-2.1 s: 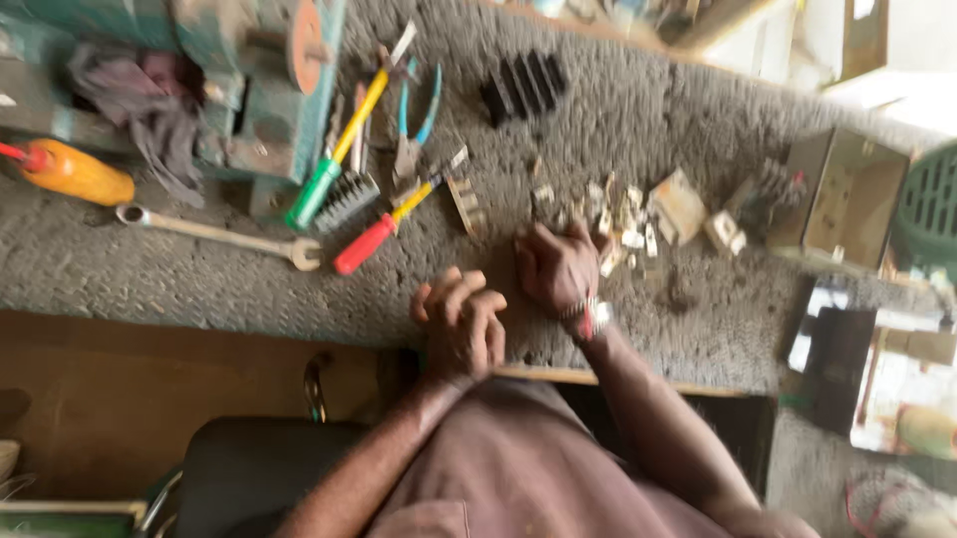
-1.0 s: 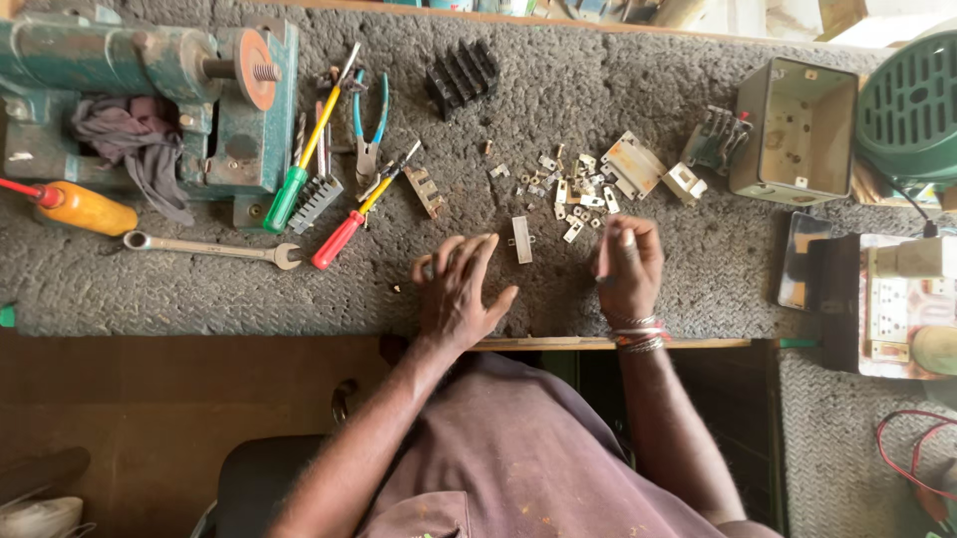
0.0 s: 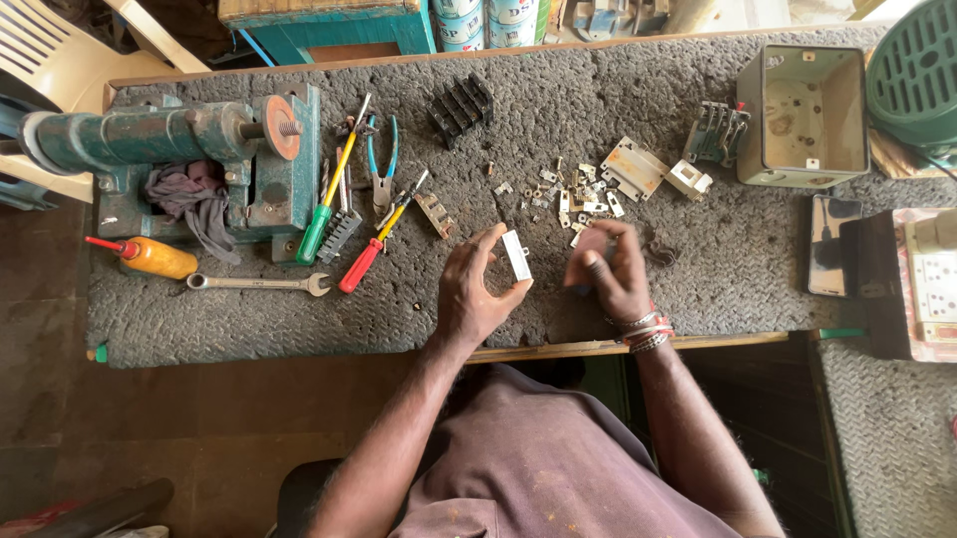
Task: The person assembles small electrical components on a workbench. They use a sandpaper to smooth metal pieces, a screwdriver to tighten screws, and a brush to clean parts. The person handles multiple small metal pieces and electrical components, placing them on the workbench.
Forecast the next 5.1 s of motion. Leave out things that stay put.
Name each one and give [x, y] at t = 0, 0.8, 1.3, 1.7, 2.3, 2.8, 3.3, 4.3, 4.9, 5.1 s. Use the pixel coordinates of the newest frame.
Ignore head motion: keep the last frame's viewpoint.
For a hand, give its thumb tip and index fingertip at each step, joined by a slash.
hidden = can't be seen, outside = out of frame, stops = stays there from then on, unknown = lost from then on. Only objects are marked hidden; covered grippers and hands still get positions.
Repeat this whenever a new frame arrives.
rectangular metal bar with side tabs: [516, 256] [523, 275] [528, 279] [532, 279] [528, 278] [529, 275] [530, 272] [516, 246] [534, 268] [533, 269]
reddish-brown sandpaper piece: [586, 259] [539, 268] hidden hidden hidden hidden hidden [585, 285] [542, 261] [544, 264]
left hand: [525, 281]/[497, 228] [512, 285]/[511, 278] [522, 291]/[516, 288] [523, 294]/[517, 293] [523, 290]/[517, 288] [523, 294]/[518, 287] [524, 284]/[518, 280] [519, 280]/[502, 220] [547, 309]/[522, 278] [556, 318]/[531, 297]
right hand: [583, 253]/[592, 227] [533, 247]/[539, 240] [533, 251]/[539, 245] [547, 253]/[558, 258] [534, 252]/[548, 260] [534, 258]/[536, 258] [555, 285]/[565, 286] [587, 262]/[589, 261] [530, 254]/[538, 251] [534, 252]/[537, 253]

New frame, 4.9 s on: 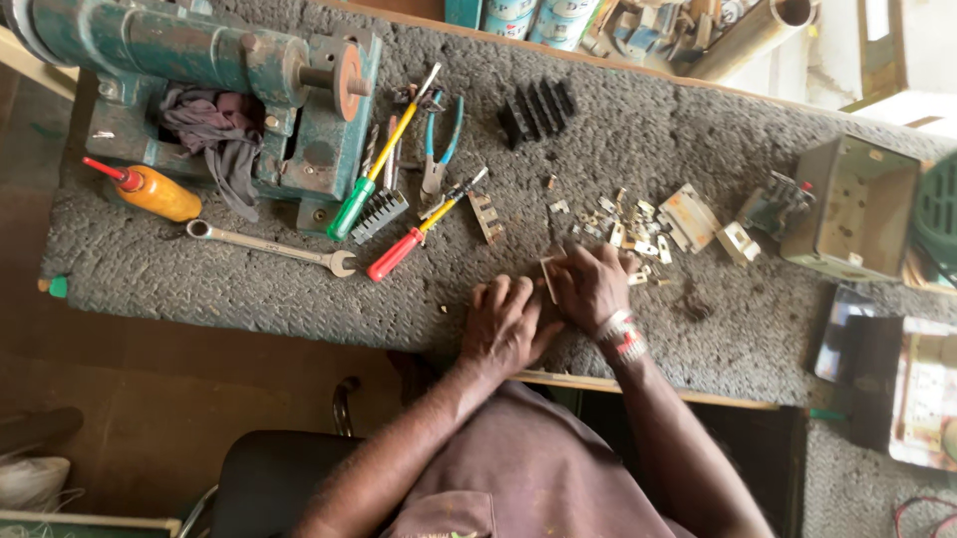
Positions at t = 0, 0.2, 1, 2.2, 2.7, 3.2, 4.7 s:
left hand: [555, 325]/[536, 287] [563, 336]/[541, 309] [551, 317]/[539, 291] [550, 311]/[538, 284] [554, 306]/[542, 283] [555, 308]/[544, 283] [551, 300]/[553, 281]
right hand: [549, 265]/[557, 263] [554, 264]/[554, 265] [558, 267]/[569, 278] [565, 266]/[570, 281] [564, 257]/[565, 262] [566, 258]/[567, 266] [571, 256]/[580, 271]

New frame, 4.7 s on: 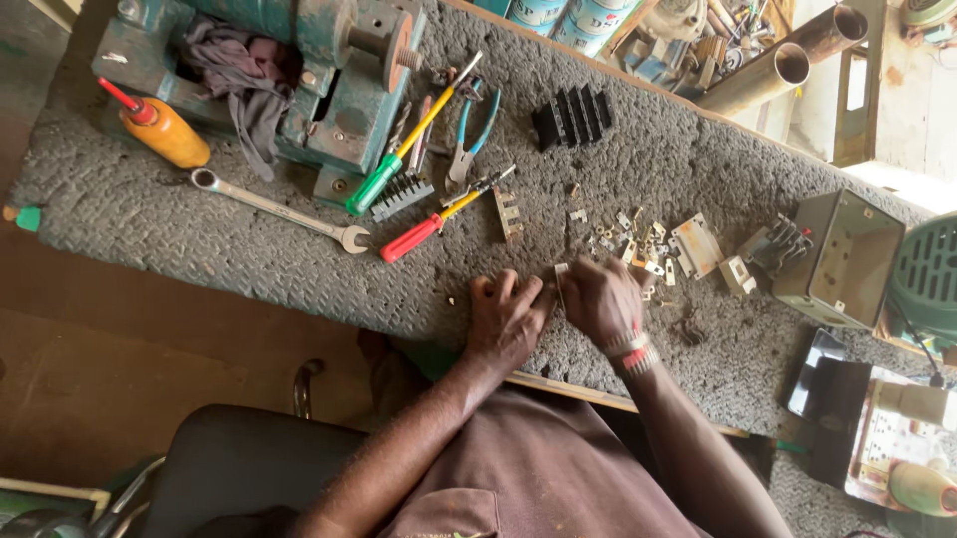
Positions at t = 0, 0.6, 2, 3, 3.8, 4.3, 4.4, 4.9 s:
rectangular metal bar with side tabs: [562, 284] [563, 286] [558, 284] [555, 211] stops
E-shaped metal core: [508, 212] [508, 212] [508, 212] [491, 225] [521, 268] [526, 273] [538, 287] [542, 299]
reddish-brown sandpaper piece: hidden hidden [617, 344] [589, 329] [583, 329] [583, 324] [584, 316] [535, 285]
left hand: [546, 306]/[550, 288] [543, 320]/[544, 303] [543, 310]/[522, 245] [471, 242]/[465, 199] [484, 281]/[483, 262] [490, 279]/[488, 257] [496, 286]/[499, 261] [512, 304]/[512, 270]
right hand: [569, 267]/[576, 283] [568, 276]/[574, 286] [627, 328]/[625, 326] [588, 323]/[595, 323] [585, 322]/[591, 324] [591, 316]/[602, 309] [586, 306]/[612, 286] [536, 272]/[543, 274]

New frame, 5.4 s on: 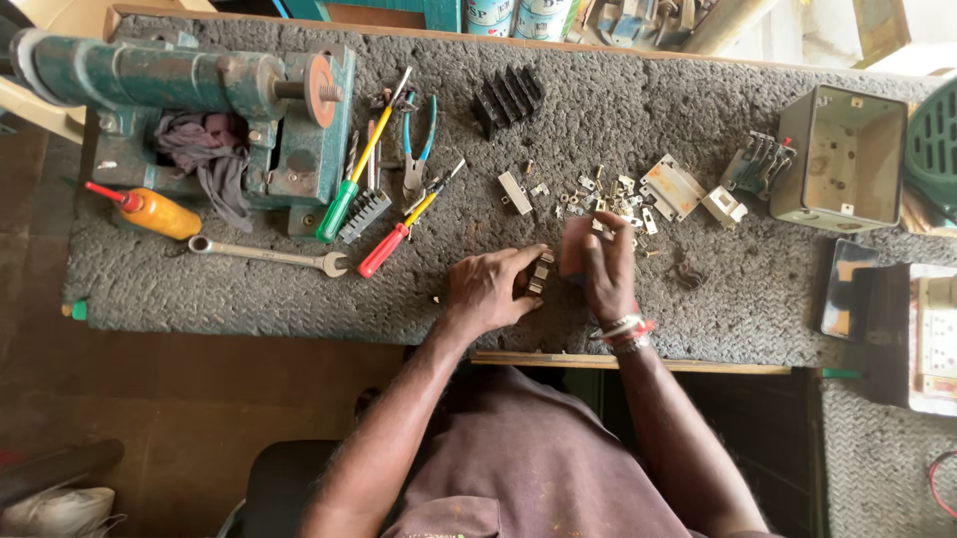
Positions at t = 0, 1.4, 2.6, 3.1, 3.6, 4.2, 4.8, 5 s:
E-shaped metal core: [540, 273] [541, 257] hidden hidden [544, 243] [548, 235] [514, 234] [511, 237]
reddish-brown sandpaper piece: [574, 247] [553, 247] [549, 235] [546, 233] [556, 249] [587, 256] [572, 260] [566, 259]
left hand: [540, 304]/[539, 241] [534, 283]/[531, 270] [542, 275]/[532, 269] [543, 278]/[531, 267] [546, 275]/[533, 268] [559, 262]/[532, 248] [508, 249]/[513, 244] [506, 257]/[507, 255]
right hand: [591, 236]/[594, 215] [552, 245]/[565, 252] [548, 235]/[555, 236] [546, 224]/[547, 231] [546, 232]/[557, 242] [587, 256]/[591, 258] [571, 255]/[580, 257] [566, 256]/[574, 257]

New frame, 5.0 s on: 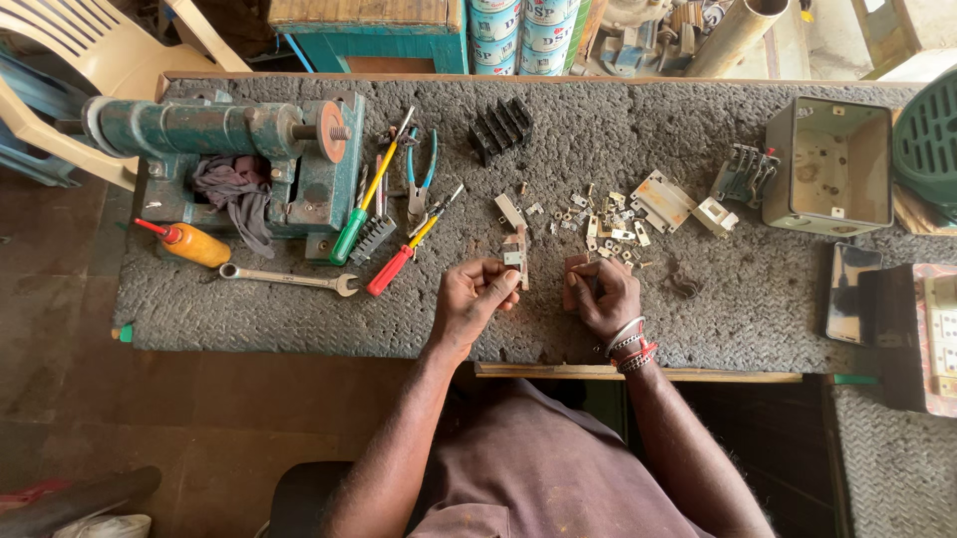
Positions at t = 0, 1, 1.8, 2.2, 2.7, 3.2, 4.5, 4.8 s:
E-shaped metal core: [516, 259] [549, 301] [549, 283] [546, 283] [555, 292] [555, 294] [540, 292] [541, 286]
reddish-brown sandpaper piece: [574, 279] [566, 278] [559, 297] [557, 285] [561, 326] [583, 339] [596, 274] [554, 252]
left hand: [513, 278]/[514, 277] [538, 310]/[537, 305] [539, 306]/[541, 298] [536, 304]/[538, 299] [540, 310]/[542, 304] [541, 308]/[538, 299] [523, 289]/[520, 265] [517, 284]/[516, 260]
right hand: [574, 276]/[582, 277] [560, 273]/[569, 270] [561, 293]/[569, 305] [554, 284]/[569, 296] [559, 307]/[565, 304] [581, 329]/[589, 356] [596, 268]/[602, 237] [555, 246]/[557, 216]

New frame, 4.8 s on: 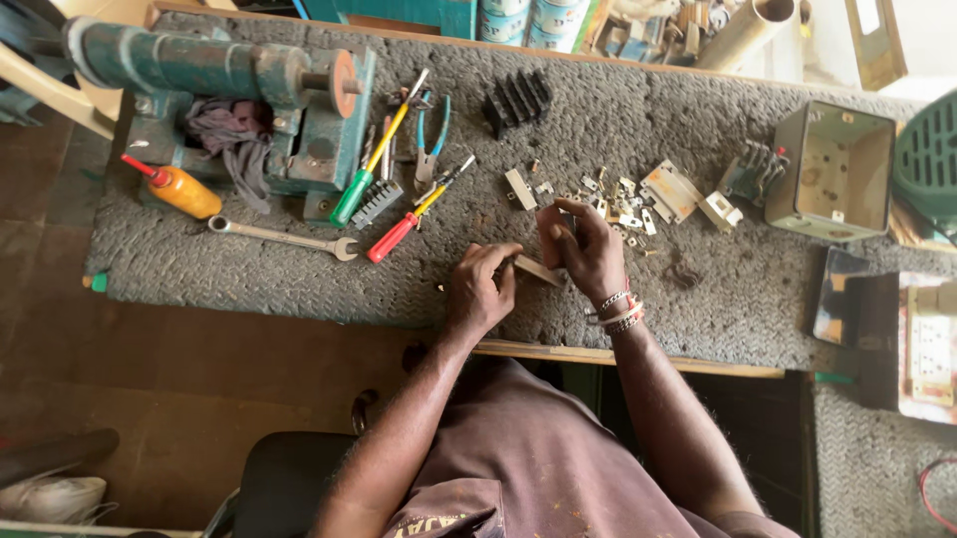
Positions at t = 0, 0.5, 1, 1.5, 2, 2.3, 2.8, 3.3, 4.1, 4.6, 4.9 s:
E-shaped metal core: [537, 269] [553, 266] [569, 263] [590, 279] [590, 278] [599, 263] [530, 248] [531, 260] [542, 277] [548, 286] [548, 285]
reddish-brown sandpaper piece: [552, 236] [512, 277] [497, 251] [525, 260] [541, 254] [517, 241] [510, 245] [511, 258] [521, 263] stops
left hand: [512, 266]/[514, 240] [490, 262]/[485, 254] [471, 248]/[462, 229] [514, 281]/[513, 266] [539, 272]/[532, 253] [507, 246]/[503, 245] [505, 288]/[502, 271] [516, 302]/[512, 282] [518, 308]/[513, 289] stops
right hand: [553, 230]/[559, 200] [530, 244]/[529, 236] [557, 262]/[568, 250] [596, 293]/[596, 271] [595, 290]/[597, 271] [596, 275]/[606, 261] [527, 271]/[512, 226] [536, 277]/[524, 234] [539, 295]/[531, 240] [549, 299]/[528, 246] [547, 297]/[541, 244]

